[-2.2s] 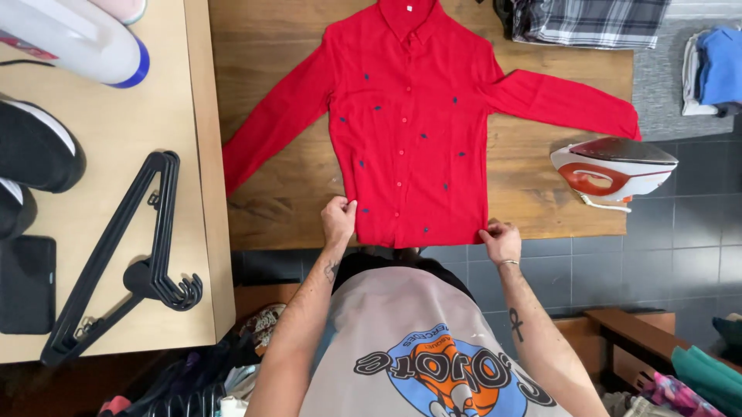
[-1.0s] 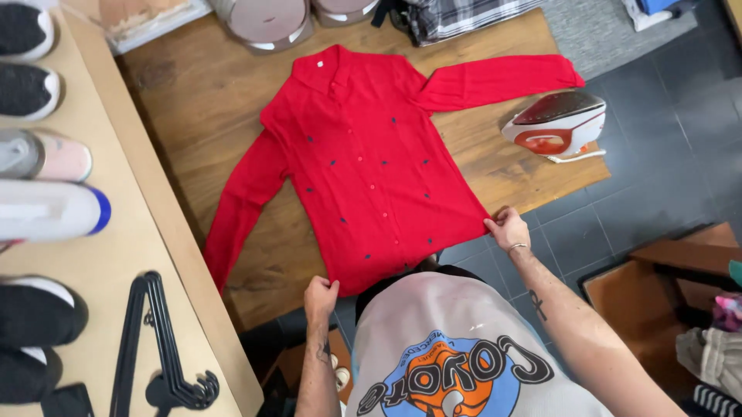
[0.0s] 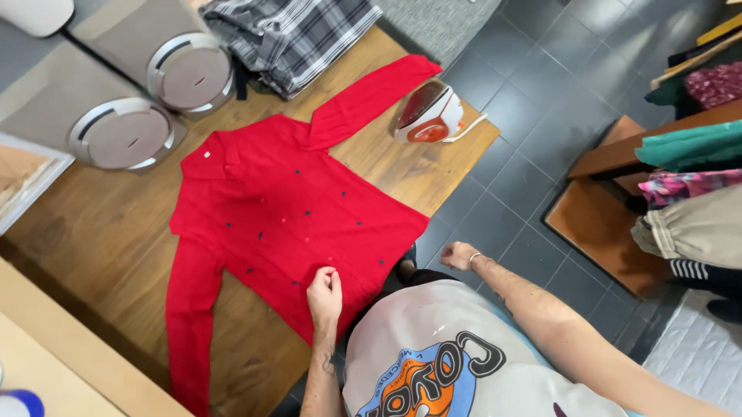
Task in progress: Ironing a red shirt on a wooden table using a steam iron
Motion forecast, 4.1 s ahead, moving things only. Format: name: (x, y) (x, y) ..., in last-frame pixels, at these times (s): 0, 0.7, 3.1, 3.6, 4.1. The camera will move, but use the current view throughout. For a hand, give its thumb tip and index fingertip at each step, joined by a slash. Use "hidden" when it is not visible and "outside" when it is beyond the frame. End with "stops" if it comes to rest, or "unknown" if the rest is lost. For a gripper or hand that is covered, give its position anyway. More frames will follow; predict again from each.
left hand: (335, 275)/(335, 271) (466, 339)/(490, 324) unknown
right hand: (440, 261)/(443, 260) (459, 265)/(463, 270) (453, 272)/(454, 270) (485, 156)/(511, 131) (446, 137)/(456, 129)

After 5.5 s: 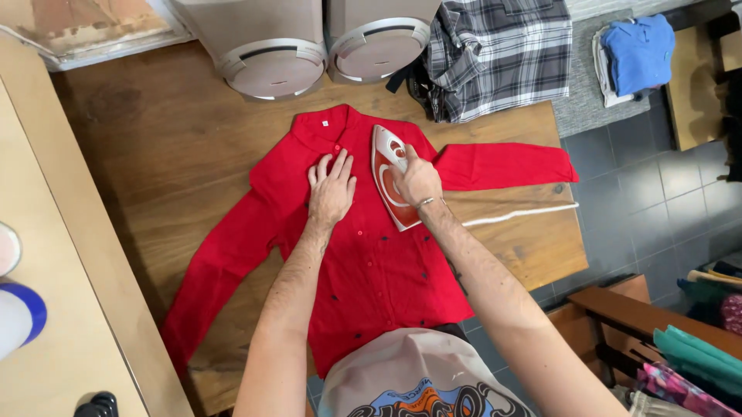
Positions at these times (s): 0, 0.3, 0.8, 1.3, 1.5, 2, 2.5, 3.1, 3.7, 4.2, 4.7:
white and orange steam iron: (395, 177) (395, 167) (396, 213) (399, 193) (398, 209) (435, 237) (453, 244) (440, 268) (439, 322) (457, 317) (437, 265)
left hand: (351, 179)/(351, 159) (349, 195)/(348, 174) (350, 190)/(347, 167) (345, 188)/(345, 166) (351, 186)/(346, 164) (357, 204)/(348, 162) (347, 200)/(337, 156) (359, 216)/(371, 192) (359, 222)/(364, 198) (396, 301)/(392, 301) (405, 321)/(402, 333)
right hand: (391, 167)/(405, 148) (391, 157)/(402, 134) (394, 208)/(405, 185) (397, 187)/(410, 164) (395, 198)/(406, 176) (435, 234)/(452, 216) (445, 238)/(458, 221) (428, 269)/(435, 247) (432, 335)/(426, 305) (459, 327)/(464, 293) (438, 259)/(446, 240)

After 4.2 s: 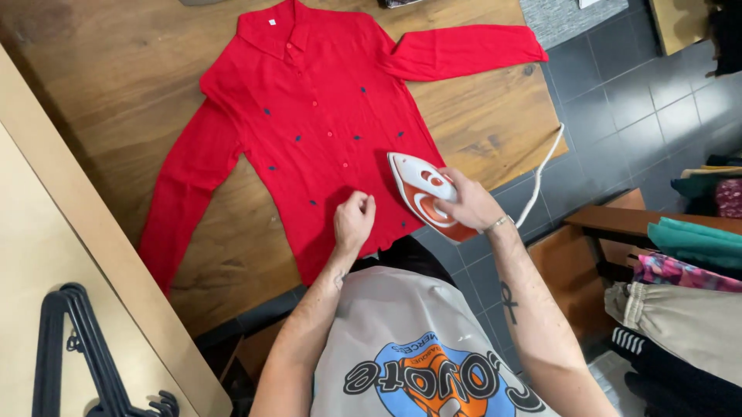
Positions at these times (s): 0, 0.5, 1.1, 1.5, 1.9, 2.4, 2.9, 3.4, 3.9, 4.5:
white and orange steam iron: (430, 196) (409, 159) (412, 147) (435, 181) (460, 202) (472, 207) (361, 171) (284, 149) (276, 114) (268, 98)
left hand: (371, 199)/(368, 201) (386, 224)/(385, 237) (384, 223)/(382, 240) (395, 230)/(388, 239) (340, 239)/(340, 238) (333, 254)/(330, 247) (320, 240)/(322, 238) (259, 168)/(245, 138) (254, 171)/(238, 139) (255, 170)/(238, 138)
right hand: (432, 203)/(435, 172) (407, 148)/(414, 130) (407, 135)/(416, 121) (431, 176)/(435, 156) (451, 202)/(444, 172) (463, 202)/(452, 181) (356, 182)/(342, 148) (275, 145)/(284, 117) (270, 105)/(283, 83) (261, 86)/(273, 62)

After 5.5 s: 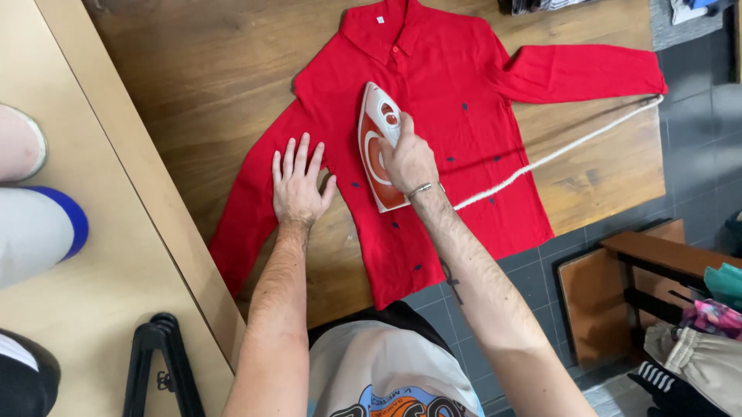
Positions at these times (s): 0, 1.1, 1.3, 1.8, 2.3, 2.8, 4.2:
white and orange steam iron: (384, 147) (398, 238) (407, 260) (426, 295) (417, 241) (400, 204) (381, 137)
right hand: (381, 142)/(400, 118) (391, 254)/(392, 215) (401, 280)/(399, 242) (427, 330)/(405, 297) (430, 254)/(425, 229) (392, 217)/(406, 184) (380, 140)/(399, 117)

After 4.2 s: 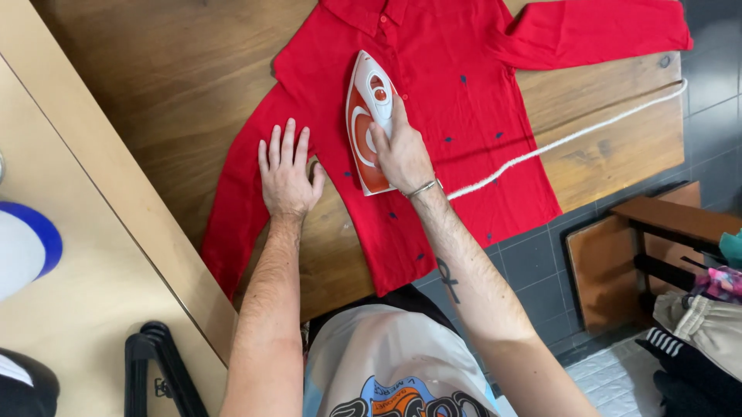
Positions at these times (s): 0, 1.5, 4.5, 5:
white and orange steam iron: (373, 123) (412, 262) (501, 132) (509, 148)
right hand: (372, 127)/(392, 99) (403, 290)/(399, 252) (502, 131)/(501, 114) (513, 146)/(518, 123)

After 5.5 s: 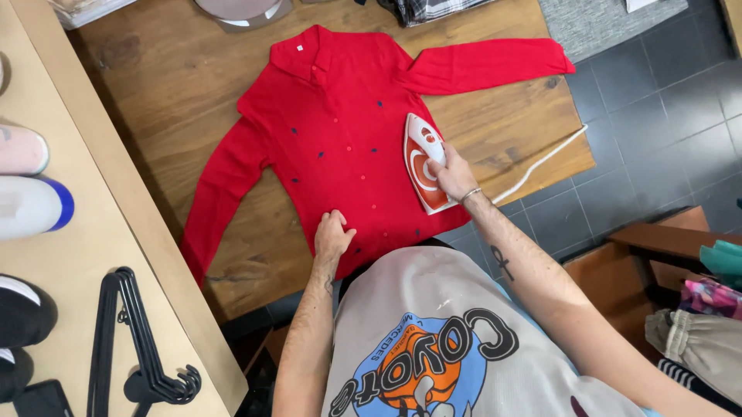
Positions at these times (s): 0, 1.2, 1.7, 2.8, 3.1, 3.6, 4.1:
white and orange steam iron: (429, 163) (402, 178) (432, 193) (432, 213) (458, 213) (526, 140) (529, 142)
right hand: (427, 160)/(437, 146) (397, 180)/(401, 154) (429, 195)/(440, 173) (435, 223)/(428, 198) (466, 225)/(465, 212) (541, 157)/(549, 153) (527, 164)/(538, 149)

